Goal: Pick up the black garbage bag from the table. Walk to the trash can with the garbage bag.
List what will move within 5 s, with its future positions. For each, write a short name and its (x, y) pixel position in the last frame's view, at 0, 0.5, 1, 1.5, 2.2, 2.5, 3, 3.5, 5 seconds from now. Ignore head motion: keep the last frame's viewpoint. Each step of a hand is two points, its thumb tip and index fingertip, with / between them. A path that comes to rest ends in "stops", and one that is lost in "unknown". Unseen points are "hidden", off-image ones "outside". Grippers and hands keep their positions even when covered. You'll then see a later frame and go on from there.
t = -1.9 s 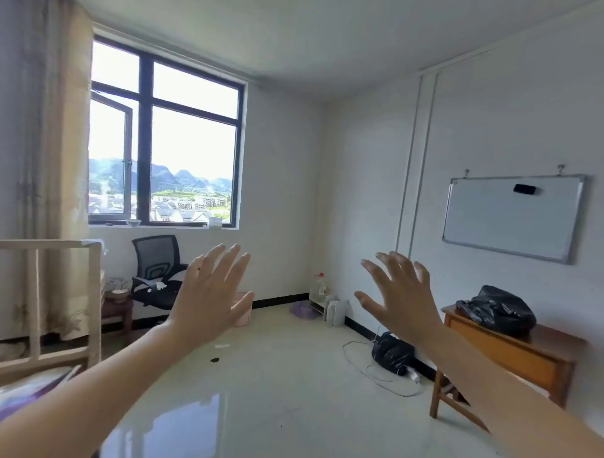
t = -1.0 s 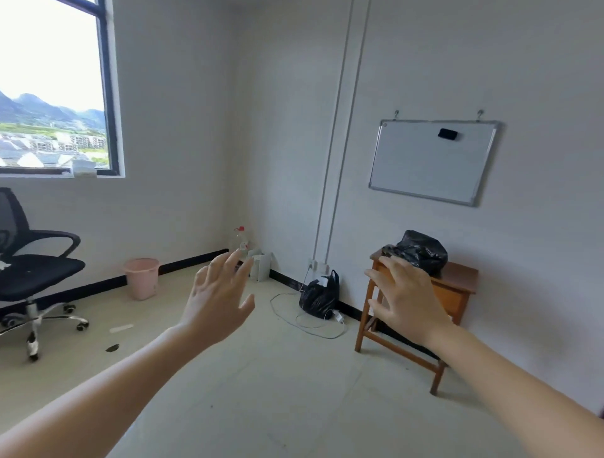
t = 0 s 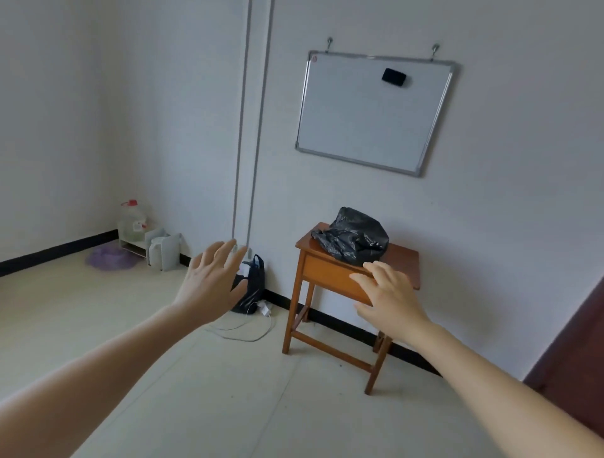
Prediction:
black garbage bag: (352, 236) (352, 236) (352, 236) (352, 236) (352, 236) (352, 236) (371, 241) (354, 240) (205, 307)
left hand: (247, 277)/(243, 242) (331, 247)/(328, 229) (322, 241)/(315, 227) (318, 224)/(314, 215) (354, 233)/(347, 221) (364, 253)/(362, 236) (365, 260)/(366, 245) (354, 261)/(355, 254) (185, 284)/(174, 285)
right hand: (352, 298)/(350, 270) (398, 271)/(400, 253) (363, 252)/(360, 240) (350, 226)/(350, 218) (360, 243)/(354, 226) (375, 247)/(366, 231) (380, 266)/(372, 247) (377, 259)/(369, 252) (204, 267)/(197, 267)

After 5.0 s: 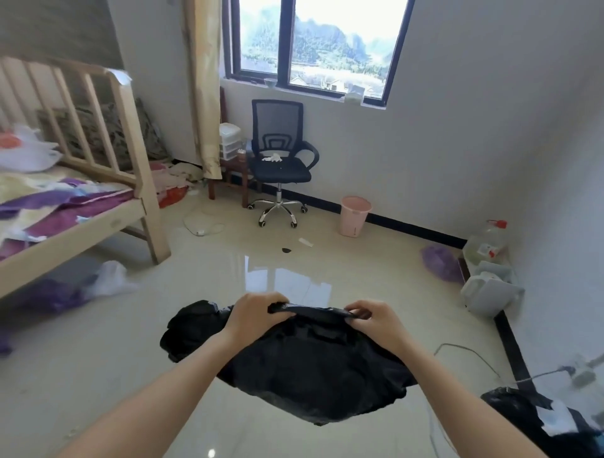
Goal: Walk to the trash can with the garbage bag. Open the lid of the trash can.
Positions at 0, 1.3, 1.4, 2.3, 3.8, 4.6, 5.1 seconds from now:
black garbage bag: (302, 361) (318, 185) (325, 178) (342, 157) (348, 217) (352, 207) (352, 207)
left hand: (291, 310)/(287, 300) (315, 178)/(314, 178) (321, 172)/(320, 172) (339, 162)/(338, 163) (344, 220)/(343, 219) (346, 215)/(346, 208) (346, 215)/(346, 207)
right hand: (348, 320)/(343, 313) (337, 186)/(337, 181) (343, 180)/(342, 175) (356, 167)/(354, 165) (356, 224)/(357, 223) (355, 214)/(354, 211) (357, 212)/(355, 212)

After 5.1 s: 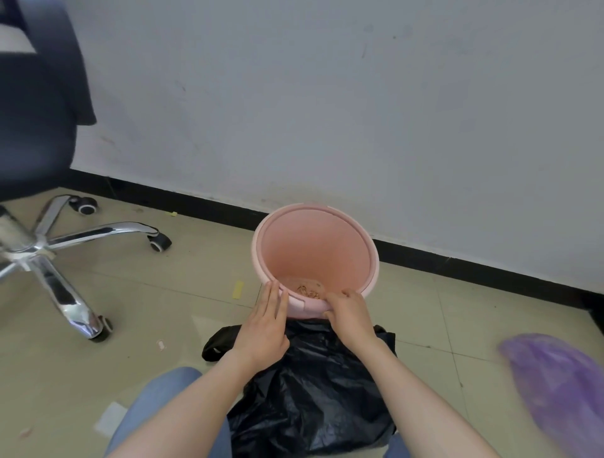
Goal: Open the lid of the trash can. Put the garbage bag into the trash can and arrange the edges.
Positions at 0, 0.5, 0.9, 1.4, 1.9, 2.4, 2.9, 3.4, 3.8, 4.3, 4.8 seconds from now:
black garbage bag: (310, 392) (310, 392) (310, 392) (310, 392) (310, 392) (310, 392) (326, 401) (359, 416) (437, 395) (409, 335) (330, 323)
pink trash can ring lid: (315, 257) (317, 219) (336, 167) (335, 156) (332, 152) stops
left hand: (283, 325)/(281, 283) (275, 325)/(281, 282) (275, 324)/(281, 281) (277, 324)/(285, 281) (278, 321)/(285, 280) (278, 324)/(283, 281) (307, 346)/(312, 315) (368, 360)/(365, 309) (437, 320)/(429, 271) (347, 244)/(354, 244) (263, 247)/(240, 224)
right hand: (330, 307)/(321, 299) (341, 238)/(333, 227) (365, 133)/(365, 125) (365, 157)/(371, 110) (355, 202)/(359, 172) (363, 287)/(362, 268) (365, 356)/(354, 323) (407, 362)/(405, 354) (477, 308)/(464, 307) (434, 297)/(451, 272) (379, 265)/(412, 250)

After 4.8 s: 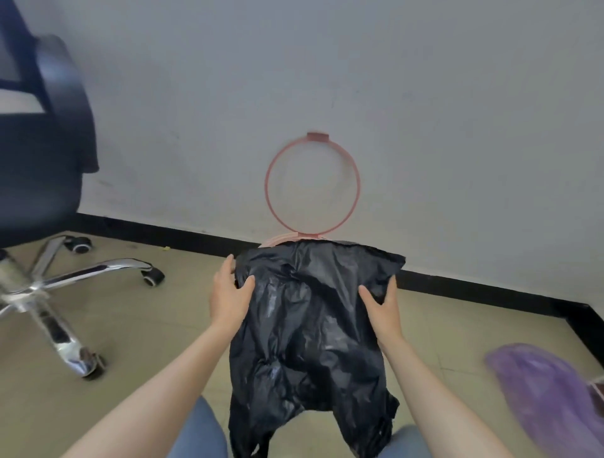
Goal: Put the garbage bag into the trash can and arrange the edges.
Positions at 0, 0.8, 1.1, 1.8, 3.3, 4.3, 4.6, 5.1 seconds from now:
black garbage bag: (310, 335) (306, 340) (313, 343) (318, 315) (297, 312) (303, 297) (298, 279) (303, 277)
left hand: (252, 274)/(231, 254) (287, 330)/(299, 298) (279, 313)/(284, 319) (309, 299)/(291, 269) (278, 317)/(252, 286) (270, 276)/(264, 255) (242, 258)/(223, 237) (279, 337)/(282, 309)
right hand: (358, 284)/(387, 269) (315, 324)/(313, 313) (322, 314)/(314, 313) (317, 294)/(323, 304) (315, 283)/(312, 272) (328, 318)/(326, 294) (360, 293)/(353, 280) (363, 296)/(358, 291)

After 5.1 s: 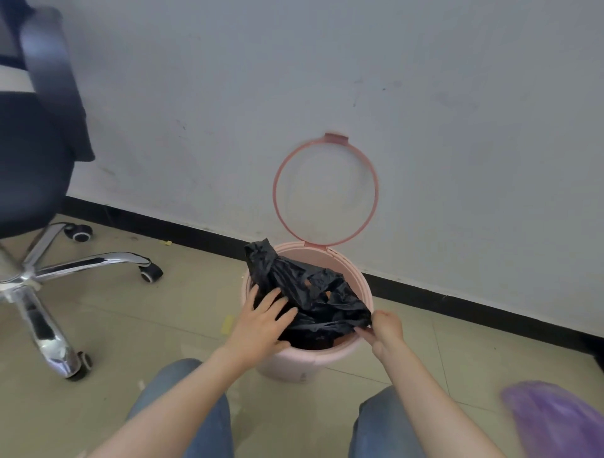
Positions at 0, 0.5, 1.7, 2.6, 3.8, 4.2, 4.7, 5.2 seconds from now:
black garbage bag: (307, 300) (288, 304) (302, 295) (301, 306) (315, 309) (315, 312) (300, 315) (304, 316)
pink trash can: (302, 326) (302, 326) (302, 326) (302, 326) (302, 326) (302, 326) (309, 311) (311, 307)
left hand: (274, 362)/(281, 329) (258, 319)/(264, 292) (236, 335)/(247, 328) (318, 344)/(311, 317) (311, 370)/(310, 330) (312, 340)/(309, 316) (269, 286)/(255, 256) (271, 282)/(263, 265)
right hand: (373, 321)/(368, 316) (325, 312)/(325, 300) (348, 342)/(340, 314) (369, 405)/(356, 369) (367, 305)/(373, 290) (355, 319)/(363, 279) (354, 314)/(353, 273) (352, 311)/(350, 271)

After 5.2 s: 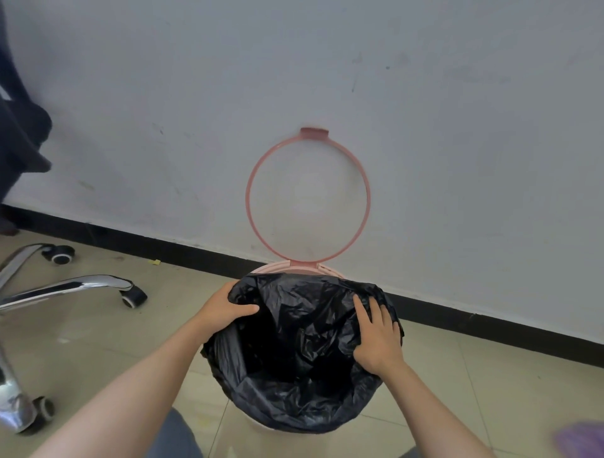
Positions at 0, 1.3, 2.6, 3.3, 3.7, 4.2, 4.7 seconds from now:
black garbage bag: (302, 349) (288, 385) (288, 375) (294, 386) (302, 325) (301, 329) (300, 342)
pink trash can: (302, 349) (278, 402) (280, 389) (282, 417) (292, 382) (294, 398) (301, 393)
left hand: (260, 308)/(252, 287) (235, 316)/(236, 301) (251, 331)/(249, 297) (233, 436)/(224, 354) (265, 356)/(250, 313) (282, 421)/(282, 365) (266, 412)/(271, 384)
right hand: (362, 342)/(358, 290) (331, 331)/(331, 301) (314, 326)/(314, 289) outside/(306, 449) (335, 374)/(342, 342) (339, 396)/(335, 404) (329, 414)/(340, 430)

